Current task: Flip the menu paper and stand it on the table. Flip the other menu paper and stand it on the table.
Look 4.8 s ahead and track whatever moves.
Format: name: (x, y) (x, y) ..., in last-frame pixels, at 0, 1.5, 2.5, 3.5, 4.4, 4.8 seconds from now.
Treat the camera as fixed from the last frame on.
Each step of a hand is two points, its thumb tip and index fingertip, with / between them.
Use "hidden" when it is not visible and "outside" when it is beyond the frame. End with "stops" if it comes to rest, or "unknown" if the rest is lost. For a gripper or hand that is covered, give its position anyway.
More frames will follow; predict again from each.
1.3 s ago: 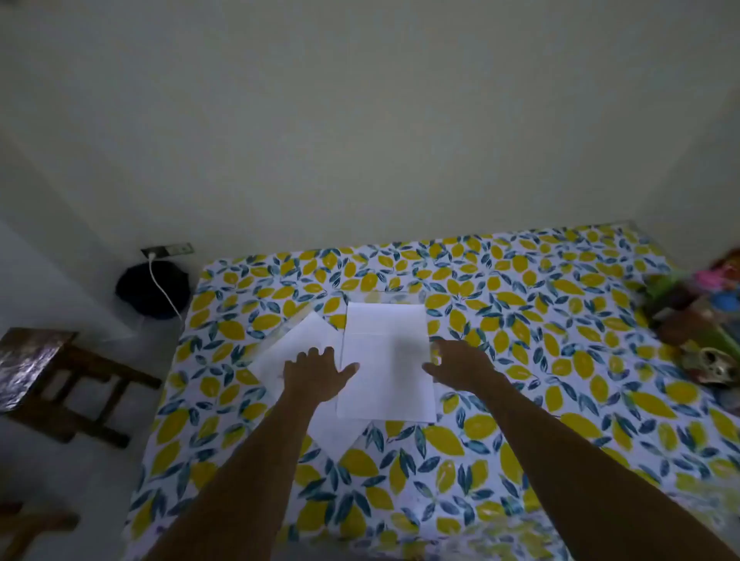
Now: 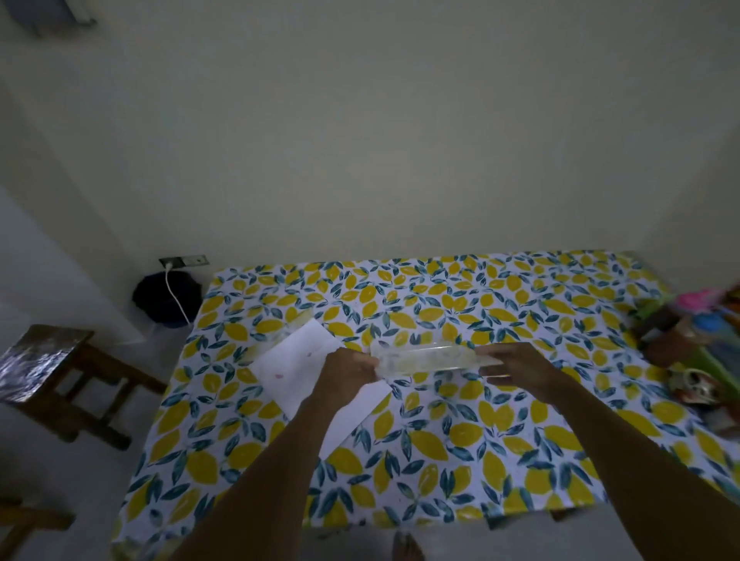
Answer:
Thai food menu in a clear stand: (434, 359) (410, 288) stops
Chinese food menu in a clear stand: (310, 382) (310, 382) (310, 382) (309, 380) (298, 328) (299, 313)
left hand: (377, 385)/(377, 374) (375, 310)/(370, 306) (295, 380)/(278, 380) (257, 427)/(252, 408) (257, 341)/(246, 354) (284, 359)/(271, 344)
right hand: (487, 353)/(480, 357) (445, 305)/(453, 312) (372, 366)/(390, 349) (381, 388)/(368, 378) (351, 331)/(351, 335) (354, 347)/(351, 356)

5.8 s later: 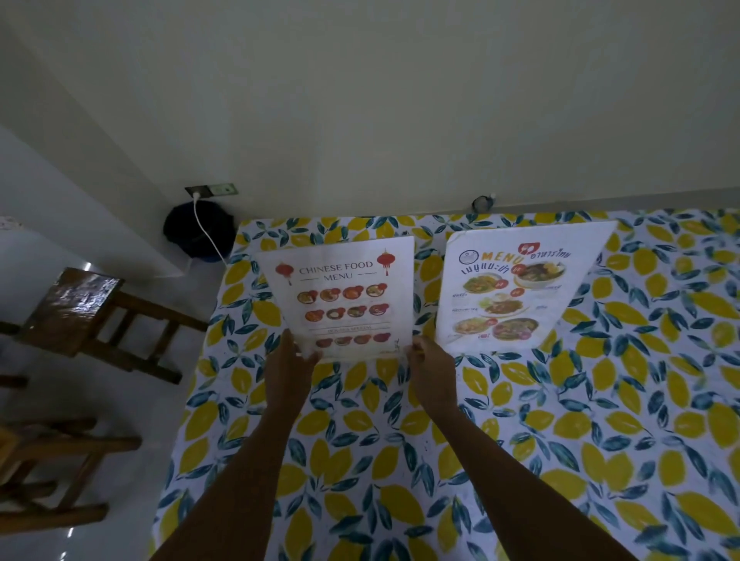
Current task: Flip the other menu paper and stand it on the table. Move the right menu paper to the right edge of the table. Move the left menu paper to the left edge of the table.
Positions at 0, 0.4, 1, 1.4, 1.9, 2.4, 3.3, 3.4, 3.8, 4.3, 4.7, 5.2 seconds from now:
Thai food menu in a clear stand: (513, 287) (513, 287) (513, 287) (513, 287) (509, 292) (675, 228) outside outside outside outside stops
left hand: (323, 352)/(304, 332) (330, 387)/(303, 361) (434, 388)/(409, 359) (473, 329)/(422, 299) (467, 325)/(440, 301) (631, 264)/(617, 244) outside outside outside outside outside (594, 363)/(528, 321)
right hand: (411, 346)/(414, 359) (447, 378)/(452, 357) (574, 401)/(580, 368) (582, 337)/(591, 313) (579, 317)/(589, 325) outside outside outside outside outside outside (684, 322)/(677, 280)

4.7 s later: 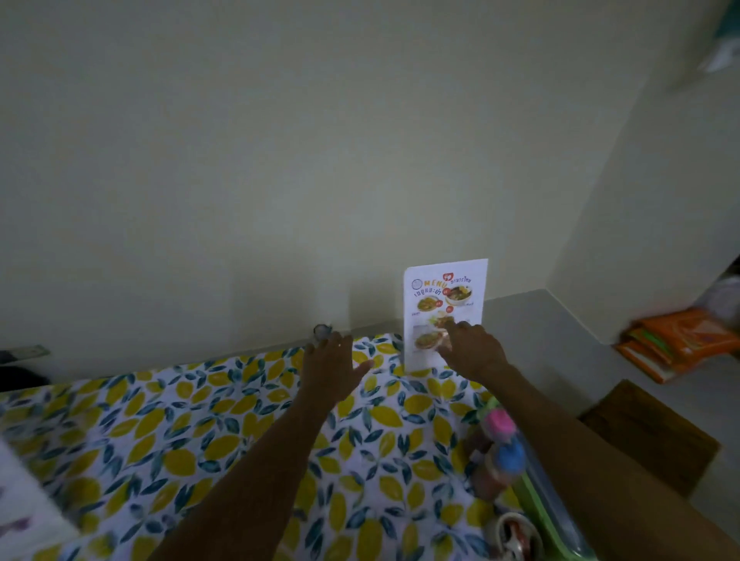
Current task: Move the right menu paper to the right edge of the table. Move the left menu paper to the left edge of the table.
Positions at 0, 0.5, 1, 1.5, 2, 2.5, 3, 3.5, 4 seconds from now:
Chinese food menu in a clear stand: (21, 509) (21, 509) (21, 509) outside outside outside outside outside outside
left hand: (372, 360)/(347, 334) (107, 524)/(80, 488) outside outside outside outside outside outside outside
right hand: (440, 346)/(450, 328) (193, 464)/(220, 422) (13, 530)/(52, 483) (15, 524)/(44, 495) outside/(1, 412) (1, 395)/(9, 400) (4, 392)/(17, 397) (3, 394)/(20, 396) outside/(23, 385)

